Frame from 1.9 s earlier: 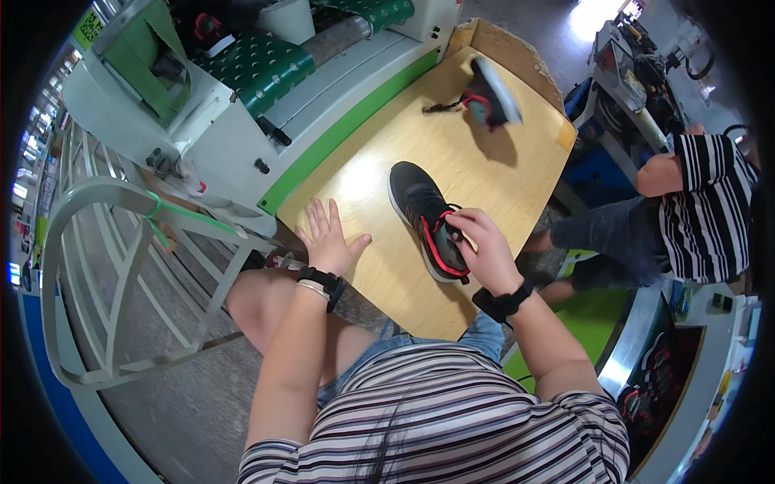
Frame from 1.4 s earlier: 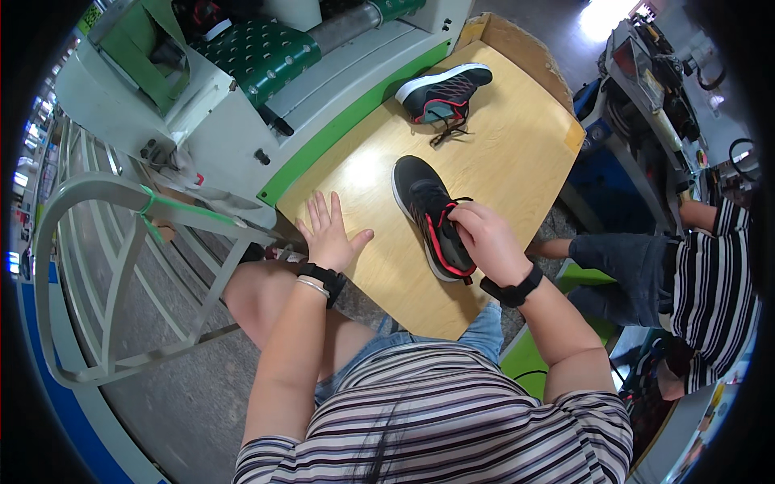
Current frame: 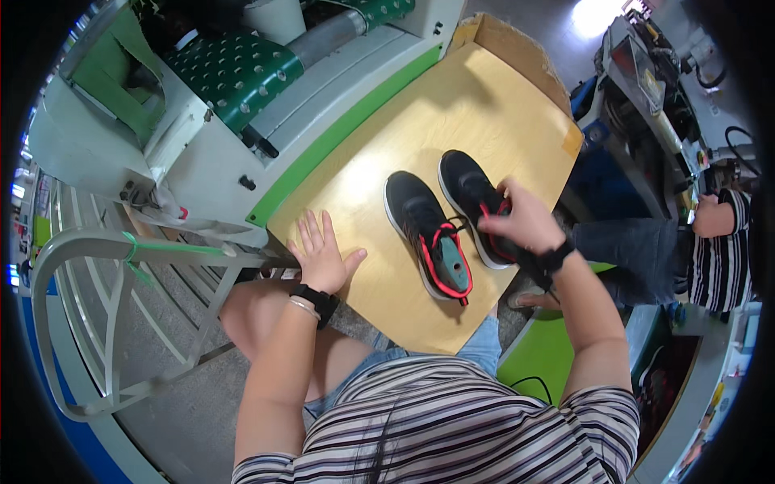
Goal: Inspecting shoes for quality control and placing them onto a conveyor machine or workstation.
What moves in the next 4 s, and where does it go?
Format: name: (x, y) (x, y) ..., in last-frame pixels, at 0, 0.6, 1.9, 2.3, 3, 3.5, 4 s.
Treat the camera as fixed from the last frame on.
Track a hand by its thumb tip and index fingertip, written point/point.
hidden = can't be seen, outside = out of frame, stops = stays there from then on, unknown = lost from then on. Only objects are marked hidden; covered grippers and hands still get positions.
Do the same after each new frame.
black sneaker with red trim: (476, 206) (488, 228) (485, 222) (479, 219) (481, 223) stops
black sneaker with red trim, marked 5: hidden hidden (409, 124) (409, 124) (419, 123) (332, 242) (349, 270)
left hand: (363, 254)/(322, 213) (358, 252)/(319, 210) (356, 252)/(319, 211) (356, 248)/(320, 210) (406, 128)/(377, 110) (340, 284)/(301, 238) (314, 259)/(311, 238)
right hand: (490, 212)/(508, 181) (519, 251)/(521, 238) (536, 218)/(530, 216) (486, 249)/(501, 206) (485, 255)/(505, 214) (488, 252)/(510, 212) (487, 247)/(511, 207)

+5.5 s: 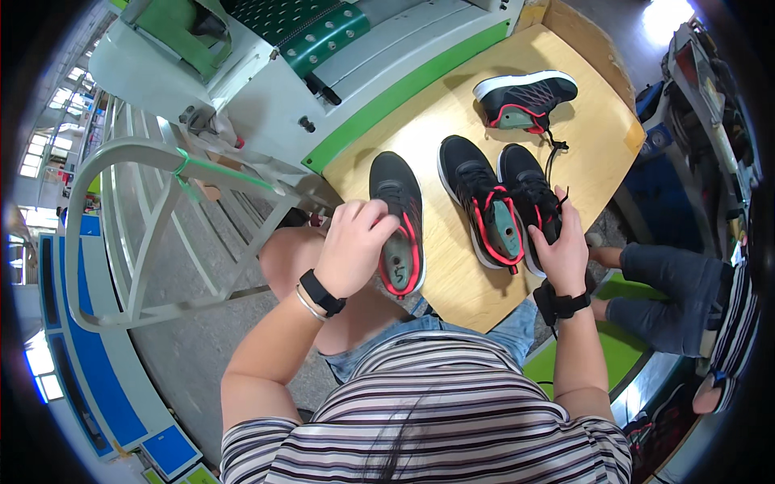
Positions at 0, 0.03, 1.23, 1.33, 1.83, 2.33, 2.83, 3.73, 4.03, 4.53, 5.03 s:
black sneaker with red trim: (532, 203) (530, 203) (550, 224) (550, 224) (550, 224) (550, 224) (550, 224) (547, 223) (536, 220) (564, 221) outside
black sneaker with red trim: (524, 99) (524, 99) (524, 99) (524, 99) (511, 104) (444, 64) (450, 59) (414, 14) (310, 5) outside outside
left hand: (378, 233)/(388, 220) (377, 237)/(389, 222) (373, 260)/(386, 232) (373, 264)/(385, 234) (395, 251)/(408, 227) (472, 135)/(431, 73) (497, 98)/(422, 66) (394, 2)/outside outside outside (437, 248)/(427, 195)
right hand: (536, 229)/(561, 188) (536, 229)/(561, 188) (557, 137)/(568, 135) (537, 111)/(545, 128) (522, 110)/(545, 113) (475, 90)/(480, 77) (479, 155)/(472, 138) (537, 268)/(559, 232) (534, 266)/(558, 233) (579, 251)/(595, 223) outside

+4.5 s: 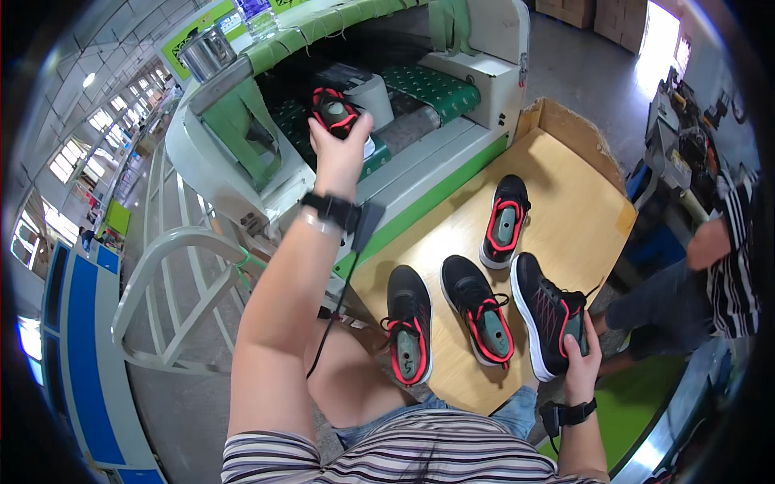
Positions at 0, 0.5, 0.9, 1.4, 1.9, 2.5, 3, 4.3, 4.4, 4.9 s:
black sneaker with red trim: (549, 316) (434, 66) (404, 72) (409, 66) (409, 66) (409, 66) (409, 66) (409, 66) (409, 66) hidden
black sneaker with red trim: (338, 125) (327, 107) (327, 107) (327, 107) (327, 107) (327, 107) (327, 107) (327, 107) (327, 107) hidden
black sneaker with red trim: (505, 221) (505, 221) (505, 221) (505, 221) (517, 299) (525, 293) stops
black sneaker with red trim: hidden (536, 148) (536, 148) (536, 148) (536, 148) (542, 145) (564, 212) (576, 312) stops
left hand: (375, 122)/(320, 121) (442, 346)/(436, 302) (439, 348)/(441, 312) (434, 346)/(437, 311) (432, 347)/(437, 309) (425, 346)/(424, 311) (421, 347)/(424, 315) (572, 327)/(580, 302) (582, 317)/(586, 298) (600, 250)/(599, 268)
right hand: (568, 339)/(584, 312) (459, 76)/(467, 45) (438, 108)/(451, 78) (499, 217)/(536, 192) (535, 327)/(542, 283) (515, 174)/(522, 148) (565, 261)/(580, 221) (612, 308)/(601, 304) (607, 309)/(597, 298) (613, 303)/(605, 298)

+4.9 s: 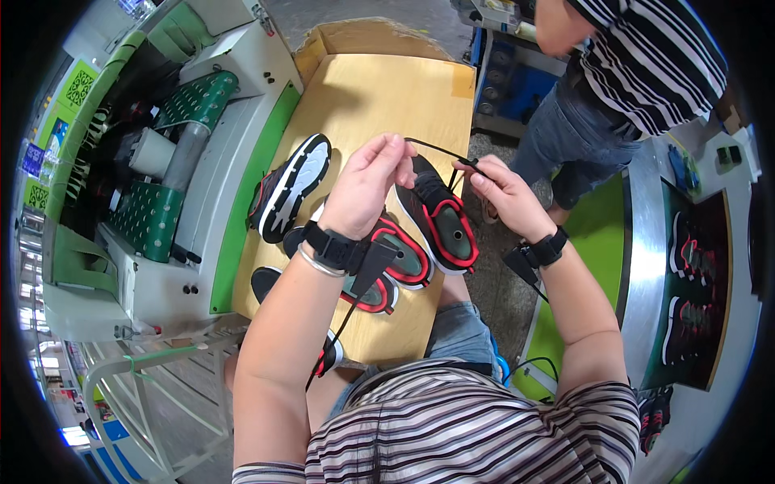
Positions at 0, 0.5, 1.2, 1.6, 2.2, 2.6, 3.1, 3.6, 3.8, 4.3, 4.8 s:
black sneaker with red trim: (437, 214) (442, 213) (446, 213) (454, 212) (445, 205) (448, 208) (453, 217) (451, 218) stops
left hand: (399, 137)/(415, 155) (412, 153)/(419, 168) (461, 208)/(444, 201) (475, 213)/(479, 200) (505, 325)/(510, 315) (450, 204)/(458, 232) (439, 196)/(443, 193) (437, 190)/(445, 182) (436, 195)/(438, 187) (446, 200)/(447, 207) (447, 210)/(440, 202)
right hand: (473, 176)/(461, 175) (463, 166)/(450, 149) (478, 226)/(483, 239) (524, 328)/(519, 325) (456, 216)/(440, 238) (481, 257)/(480, 261) (476, 195)/(469, 194) (448, 182)/(448, 179) (446, 200)/(452, 197) (456, 213)/(460, 208) (473, 222)/(469, 225)

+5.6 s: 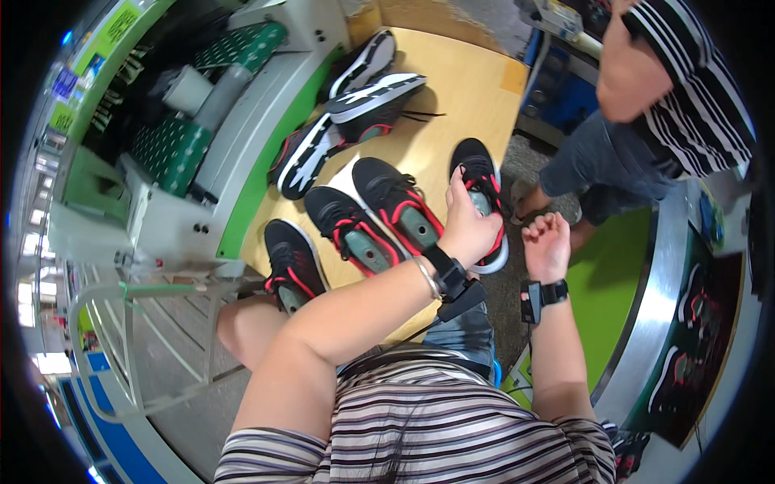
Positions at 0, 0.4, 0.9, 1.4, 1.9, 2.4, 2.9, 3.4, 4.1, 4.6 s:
black sneaker with red trim: (398, 207) (398, 207) (390, 210) (402, 206) (223, 38) (199, 42) stops
black sneaker with red trim: (478, 202) (266, 187) (160, 239) (171, 146) (140, 139) stops
black sneaker with red trim: hidden hidden hidden hidden (422, 47) (422, 47) (475, 61) (465, 153) (454, 200) (458, 199)
left hand: (489, 214)/(461, 171) (265, 224)/(242, 163) (151, 246)/(142, 212) (161, 125)/(154, 111) (246, 294)/(233, 271) (258, 335)/(248, 316) (254, 337)/(244, 320) (350, 219)/(353, 178) (465, 186)/(460, 157) (456, 169)/(453, 170)
right hand: (555, 211)/(547, 220) (433, 192)/(430, 165) (419, 248)/(411, 206) (433, 229)/(445, 198) (248, 23)/outside (335, 51)/(353, 13) (475, 94)/(502, 73) (472, 198)/(502, 162) (492, 209)/(501, 176) (463, 184)/(466, 166)

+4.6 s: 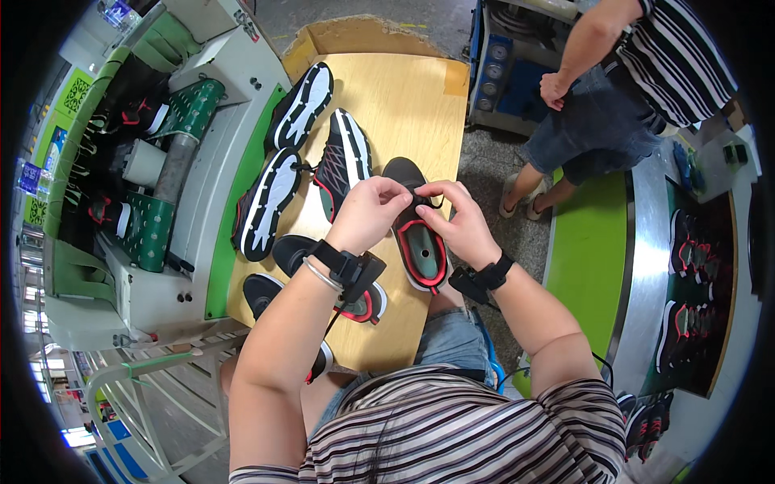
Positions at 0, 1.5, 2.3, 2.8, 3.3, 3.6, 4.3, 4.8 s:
black sneaker with red trim: (327, 277) (327, 277) (327, 277) (328, 273) (160, 127) (137, 131) (137, 131) hidden
black sneaker with red trim, marked 5: (276, 311) (276, 311) (276, 311) (276, 311) (276, 311) (276, 311) (280, 325) (286, 323)
black sneaker with red trim: (344, 163) (344, 163) (344, 163) (344, 163) (344, 163) (344, 163) (305, 182) (356, 232)
black sneaker with red trim: (415, 225) (413, 224) (215, 220) (142, 212) (107, 242) stops
left hand: (409, 194)/(407, 194) (386, 200)/(365, 170) (220, 231)/(203, 200) (125, 200)/(109, 221) (260, 360)/(230, 340) (272, 369)/(246, 350) (307, 346)/(255, 333) (315, 347)/(280, 322)
right hand: (418, 209)/(418, 189) (431, 187)/(416, 187) (416, 257)/(412, 231) (357, 296)/(344, 253) (172, 106)/(170, 73) (194, 159)/(181, 134) (306, 263)/(283, 219) (355, 287)/(357, 212)

